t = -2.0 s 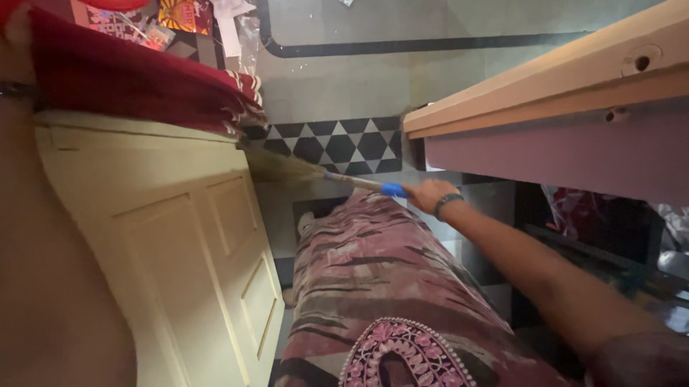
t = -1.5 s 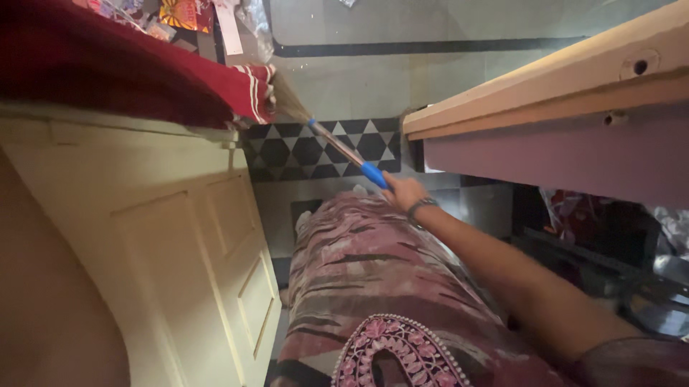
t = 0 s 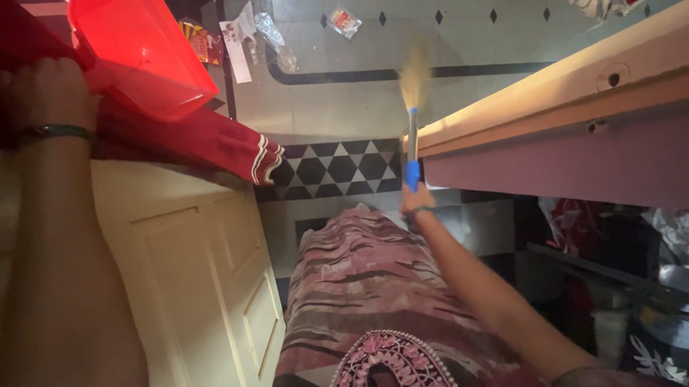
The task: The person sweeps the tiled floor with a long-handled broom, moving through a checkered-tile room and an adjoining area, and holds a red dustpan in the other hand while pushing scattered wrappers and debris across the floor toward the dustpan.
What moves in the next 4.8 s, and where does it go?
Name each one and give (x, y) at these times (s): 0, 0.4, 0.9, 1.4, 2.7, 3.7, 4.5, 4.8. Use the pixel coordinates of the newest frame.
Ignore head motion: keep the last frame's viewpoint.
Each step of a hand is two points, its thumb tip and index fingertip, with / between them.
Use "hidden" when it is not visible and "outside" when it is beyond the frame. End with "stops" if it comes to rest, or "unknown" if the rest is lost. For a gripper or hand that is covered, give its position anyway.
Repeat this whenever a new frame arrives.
grass broom with blue grip: (413, 127) (318, 151) (404, 97) (328, 130) (276, 110) (386, 99) (468, 4) (434, 8)
red plastic dustpan: (145, 56) (146, 58) (136, 40) (129, 18) (132, 8) (133, 7) (134, 23) (140, 25)
dark red curtain: (172, 138) (178, 139) (156, 123) (123, 93) outside outside (127, 78) (60, 93)
clear crushed plastic bottle: (276, 41) (276, 41) (276, 41) (276, 41) outside outside stops
small clear packet with red label: (344, 23) (344, 23) (344, 23) (344, 23) (273, 2) (232, 13) stops
left hand: (112, 86)/(68, 66) (123, 84)/(75, 63) (85, 49)/(71, 62) (58, 38)/(64, 49) (74, 35)/(77, 46) (88, 19)/(93, 32) (118, 35)/(100, 43) (127, 39)/(106, 58)
right hand: (402, 178)/(415, 175) (341, 194)/(343, 191) (411, 166)/(417, 152) (334, 187)/(344, 173) (317, 158)/(315, 144) (387, 155)/(398, 150) (460, 65)/(469, 65) (431, 60)/(436, 63)

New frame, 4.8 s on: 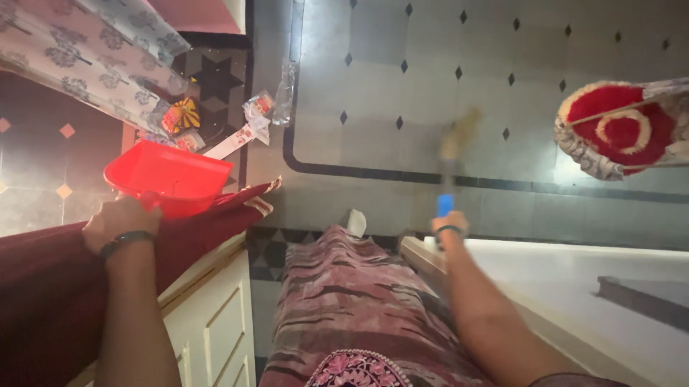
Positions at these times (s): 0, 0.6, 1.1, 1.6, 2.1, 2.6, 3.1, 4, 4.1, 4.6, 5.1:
grass broom with blue grip: (448, 172) (367, 116) (433, 122) (323, 105) (451, 49) (312, 71) (478, 56) outside outside (325, 2) outside
red plastic dustpan: (169, 180) (158, 185) (161, 184) (210, 159) (188, 152) (202, 118) (238, 40) (254, 50) (248, 56) (257, 96) (236, 145)
dark red curtain: (81, 279) (165, 252) (95, 286) (203, 249) stops
clear crushed plastic bottle: (284, 92) (237, 97) (228, 87) (211, 71) (214, 104) stops
small clear packet with red label: (259, 105) (231, 110) (224, 119) stops
left hand: (154, 198)/(131, 210) (147, 206)/(118, 219) (145, 203)/(128, 216) (193, 184)/(174, 194) (174, 177)/(159, 197) (183, 141)/(164, 149) (222, 60)/(203, 68) (252, 77)/(235, 93) (250, 84)/(234, 102) (257, 121)/(245, 141) (235, 175)/(222, 193)
right hand: (438, 219)/(443, 220) (424, 193)/(424, 163) (430, 171)/(443, 170) (391, 160)/(388, 137) (448, 102)/(457, 105) (375, 111)/(370, 95) (475, 106)/(483, 105) outside outside (388, 11)/(379, 11) (461, 21)/(460, 11)

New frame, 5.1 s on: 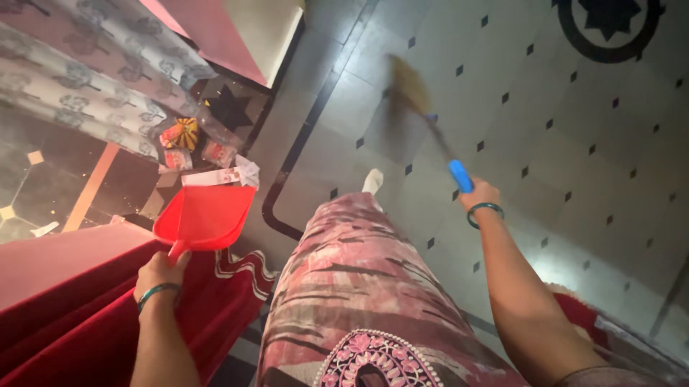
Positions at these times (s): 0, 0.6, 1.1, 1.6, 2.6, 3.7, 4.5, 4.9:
grass broom with blue grip: (436, 131) (364, 182) (400, 163) (416, 229) (412, 295) (481, 257) (353, 154) (471, 90)
red plastic dustpan: (206, 217) (216, 247) (234, 207) (236, 212) (241, 250) (250, 209) (278, 166) (323, 123)
left hand: (189, 253)/(171, 261) (199, 284)/(182, 294) (212, 239)/(194, 238) (214, 241)/(195, 235) (215, 279)/(198, 271) (222, 237)/(205, 229) (253, 189)/(233, 187) (305, 141)/(282, 130)
right hand: (462, 187)/(466, 175) (371, 243)/(382, 233) (424, 241)/(440, 217) (401, 278)/(412, 284) (384, 346)/(405, 338) (456, 290)/(461, 289) (395, 210)/(390, 190) (478, 145)/(478, 139)

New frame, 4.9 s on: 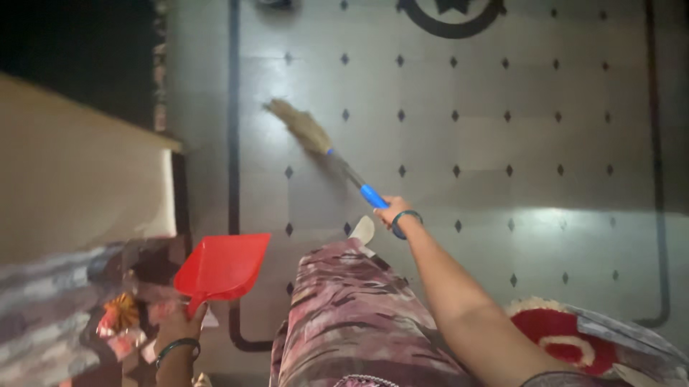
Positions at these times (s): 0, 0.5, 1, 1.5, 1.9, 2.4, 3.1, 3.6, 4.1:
grass broom with blue grip: (340, 163) (497, 136) (535, 276) (399, 364) (217, 357) (253, 291) (68, 346) (202, 293) (130, 365)
red plastic dustpan: (222, 267) (321, 146) (395, 138) (469, 169) (407, 174) (356, 244) (327, 236) (304, 262) (380, 259)
long white paper strip: (157, 356) (157, 356) (157, 356) (157, 356) (157, 356) (157, 356) outside hidden hidden
left hand: (208, 302)/(184, 299) (294, 167)/(273, 162) (372, 127)/(357, 112) (453, 136)/(451, 119) (407, 148)/(413, 129) (366, 212)/(382, 202) (339, 205)/(357, 195) (322, 231)/(341, 224) (390, 235)/(405, 221)
right hand: (373, 211)/(373, 201) (486, 173)/(484, 179) (498, 279)/(484, 282) (376, 338)/(364, 325) (215, 331)/(210, 321) (213, 242)/(213, 237) (114, 306)/(118, 293) (185, 244)/(181, 235) (179, 310)/(173, 310)

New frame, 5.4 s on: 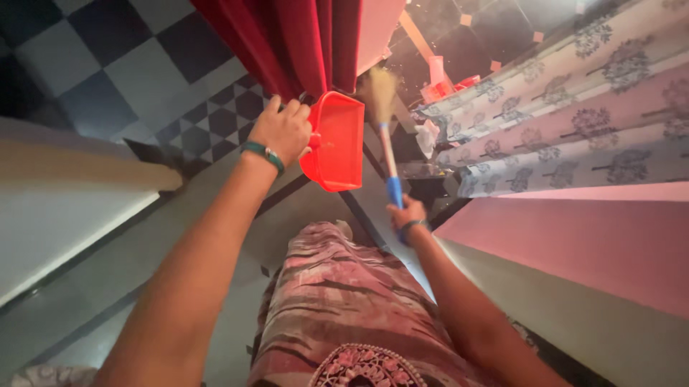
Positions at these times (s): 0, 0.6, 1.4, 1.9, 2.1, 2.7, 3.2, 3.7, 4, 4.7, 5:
grass broom with blue grip: (385, 142) (375, 142) (289, 192) (299, 163) (282, 169) (317, 182) (394, 122) (388, 111) (378, 136) (418, 139) (364, 160)
red plastic dustpan: (334, 142) (317, 84) (181, 35) (237, 34) (230, 32) (208, 21) (251, 60) (297, 77) (313, 77) (323, 83) (340, 77)
dark red curtain: (291, 45) outside outside outside outside outside outside outside outside outside outside
long white paper strip: (436, 71) (436, 71) (436, 71) hidden hidden hidden (434, 58) (469, 60) stops
left hand: (307, 149)/(300, 129) (300, 68)/(314, 38) (151, 7)/outside (200, 26)/(206, 3) (204, 17)/(199, 0) (192, 10)/outside (222, 49)/(213, 29) (272, 62)/(265, 51) (287, 59)/(281, 45) (295, 60)/(292, 44) (306, 52)/(299, 39)
right hand: (386, 202)/(390, 196) (369, 219)/(387, 203) (313, 269)/(327, 247) (286, 238)/(298, 237) (292, 239)/(302, 228) (321, 265)/(333, 252) (364, 163)/(377, 168) (358, 163)/(371, 158) (368, 177)/(380, 176) (399, 195)/(413, 189) (369, 242)/(379, 228)

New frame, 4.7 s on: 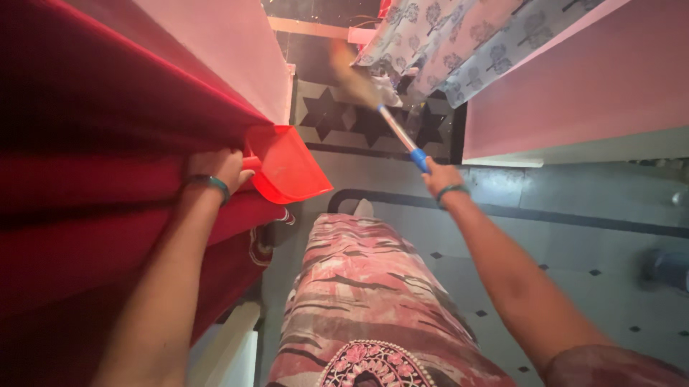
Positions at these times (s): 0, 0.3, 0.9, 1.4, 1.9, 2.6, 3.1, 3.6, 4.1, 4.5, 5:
grass broom with blue grip: (390, 119) (367, 175) (386, 140) (396, 199) (388, 338) (315, 86) (350, 330) (380, 311) (393, 133) (405, 99) (403, 106)
red plastic dustpan: (285, 164) (295, 151) (297, 140) (349, 160) (346, 89) (338, 5) (320, 44) (328, 32) (330, 36) (318, 41) (318, 39)
dark red curtain: (108, 172) (103, 165) (79, 179) (102, 139) stops
white tree-print curtain: (458, 45) (458, 45) (458, 45) (458, 45) (458, 45) (458, 45) (458, 45) (458, 45) (458, 45) outside outside
clear crushed plastic bottle: (413, 118) (413, 118) hidden hidden hidden hidden hidden hidden (443, 109) hidden hidden
left hand: (251, 174)/(236, 164) (255, 165)/(239, 158) (255, 149)/(238, 141) (315, 141)/(302, 126) (314, 75)/(305, 55) outside (283, 20)/(264, 2) (288, 14)/outside (280, 25)/(263, 10) (269, 33)/(252, 22) (268, 33)/(252, 23)
right hand: (421, 175)/(425, 158) (435, 231)/(430, 211) (436, 209)/(437, 186) (416, 303)/(430, 294) (357, 330)/(349, 339) (300, 160)/(312, 148) outside (336, 293)/(337, 302) (342, 136)/(342, 141) (363, 152)/(388, 147) (357, 153)/(380, 151)

